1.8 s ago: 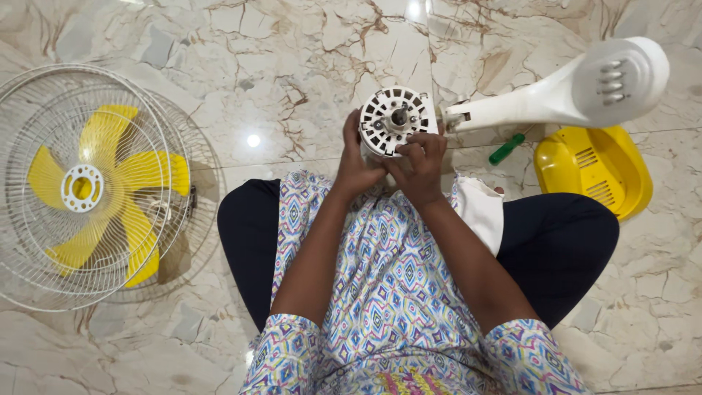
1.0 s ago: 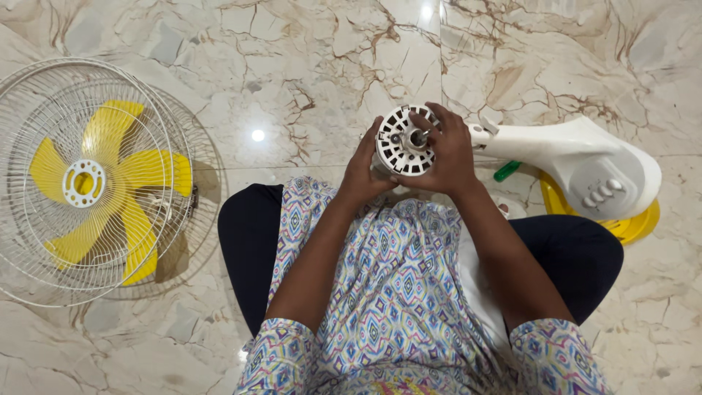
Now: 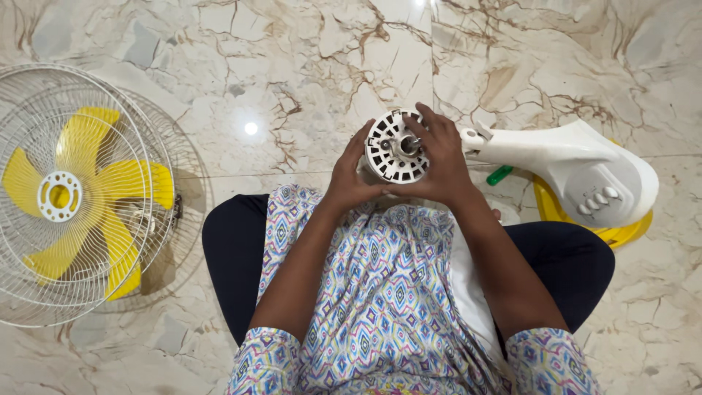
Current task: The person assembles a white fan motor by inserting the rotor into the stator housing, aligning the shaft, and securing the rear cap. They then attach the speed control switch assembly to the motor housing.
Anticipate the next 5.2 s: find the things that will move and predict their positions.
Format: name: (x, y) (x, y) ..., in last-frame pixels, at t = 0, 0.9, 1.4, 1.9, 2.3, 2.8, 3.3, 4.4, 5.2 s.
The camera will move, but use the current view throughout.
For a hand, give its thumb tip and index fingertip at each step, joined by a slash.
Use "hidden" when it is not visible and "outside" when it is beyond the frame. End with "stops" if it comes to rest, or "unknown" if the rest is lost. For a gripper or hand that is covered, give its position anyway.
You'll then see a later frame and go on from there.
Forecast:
left hand: (389, 186)/(372, 121) (385, 167)/(365, 127) (382, 172)/(361, 133) (382, 170)/(362, 132) (384, 168)/(365, 131) (398, 167)/(365, 128) (395, 173)/(362, 128) (398, 183)/(364, 129) (389, 164)/(366, 135)
right hand: (388, 187)/(408, 116) (426, 193)/(435, 122) (425, 191)/(434, 127) (420, 192)/(433, 128) (424, 193)/(435, 123) (423, 188)/(435, 121) (422, 187)/(433, 122) (419, 191)/(435, 125) (393, 181)/(421, 109)

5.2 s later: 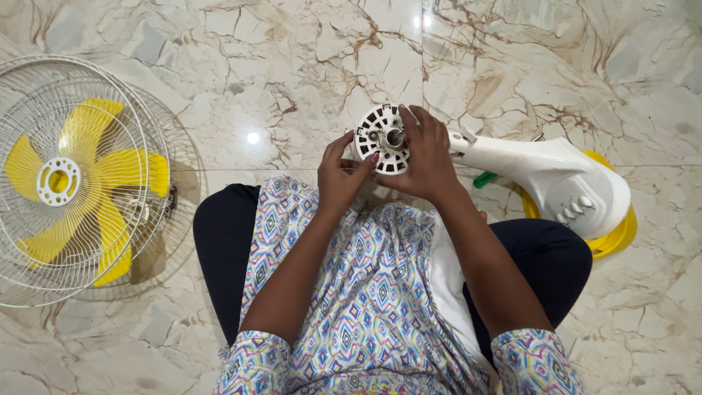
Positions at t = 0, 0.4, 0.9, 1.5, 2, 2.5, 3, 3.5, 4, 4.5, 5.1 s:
white fan motor housing with attached stand: (389, 139) (393, 143) (394, 144) (394, 145) (396, 147) (396, 146) (399, 148) (406, 153) (405, 152) (407, 148) (406, 143)
left hand: (374, 160)/(354, 133) (375, 161)/(358, 137) (374, 164)/(359, 133) (375, 168)/(362, 136) (375, 166)/(363, 133) (374, 166)/(363, 135) (383, 160)/(366, 128) (384, 162)/(375, 128) (386, 162)/(375, 127) (370, 145)/(376, 127) (372, 142)/(372, 116)
right hand: (378, 177)/(404, 107) (381, 175)/(403, 112) (384, 176)/(399, 119) (381, 176)/(384, 114) (382, 173)/(387, 119) (384, 178)/(399, 101) (419, 122)/(408, 104) (415, 111)/(406, 122) (413, 112)/(405, 119) (418, 130)/(421, 109) (398, 181)/(414, 108)

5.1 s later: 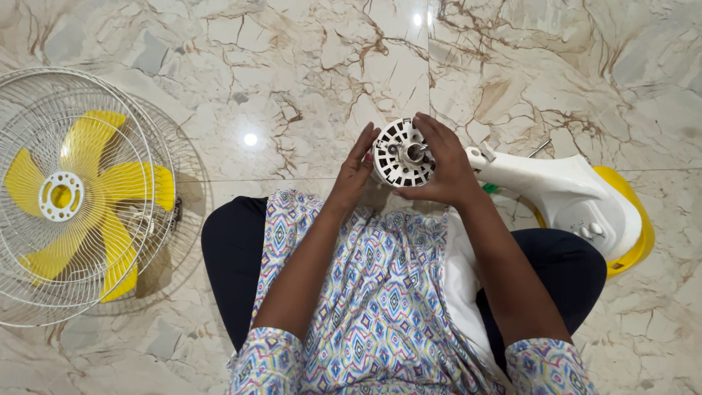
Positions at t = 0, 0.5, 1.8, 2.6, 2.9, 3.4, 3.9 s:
white fan motor housing with attached stand: (408, 154) (408, 155) (405, 162) (398, 169) (392, 164) stops
left hand: (374, 153)/(373, 126) (372, 156)/(373, 130) (392, 184)/(370, 142) (382, 180)/(365, 145) (375, 176)/(358, 144) (378, 174)/(362, 145) (386, 178)/(365, 152)
right hand: (400, 192)/(416, 119) (401, 193)/(409, 127) (411, 196)/(425, 135) (417, 199)/(432, 133) (444, 168)/(457, 142) (415, 177)/(416, 200) (395, 186)/(383, 186)

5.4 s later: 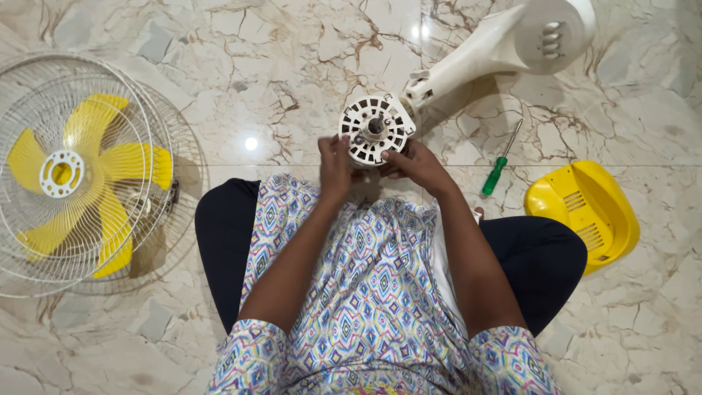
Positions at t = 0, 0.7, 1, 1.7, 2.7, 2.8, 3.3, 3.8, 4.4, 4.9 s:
left hand: (347, 136)/(339, 138) (353, 127)/(356, 114) (354, 126)/(356, 114) (357, 127)/(342, 114) (359, 161)/(364, 122) (359, 160)/(363, 120) stops
right hand: (383, 151)/(383, 147) (363, 158)/(370, 146) (362, 160)/(368, 144) (365, 160)/(387, 124) (364, 160)/(388, 127) (365, 158)/(388, 125) stops

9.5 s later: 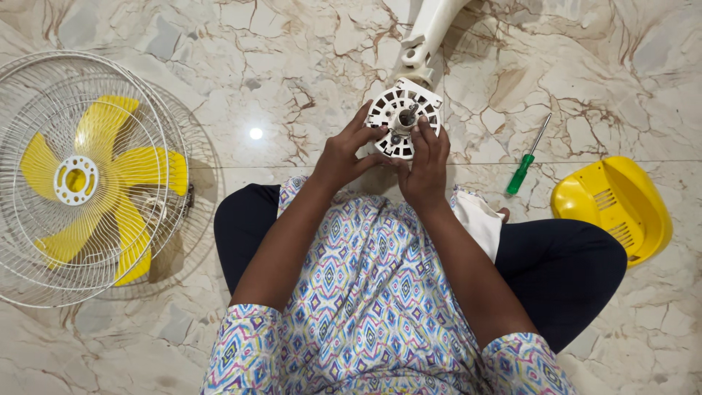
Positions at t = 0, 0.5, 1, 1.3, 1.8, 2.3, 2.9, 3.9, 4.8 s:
left hand: (387, 160)/(381, 131) (382, 162)/(382, 131) (374, 160)/(382, 131) (376, 159)/(382, 131) (378, 159)/(379, 130) (377, 159)/(380, 131) (399, 175)/(377, 133) (414, 165)/(387, 126) (406, 169)/(394, 130)
right hand: (391, 154)/(414, 125) (388, 162)/(413, 128) (393, 163)/(410, 130) (391, 160)/(411, 130) (411, 148)/(419, 129) (405, 154)/(413, 133) (404, 157)/(413, 134) (417, 164)/(421, 135) (421, 156)/(425, 130)

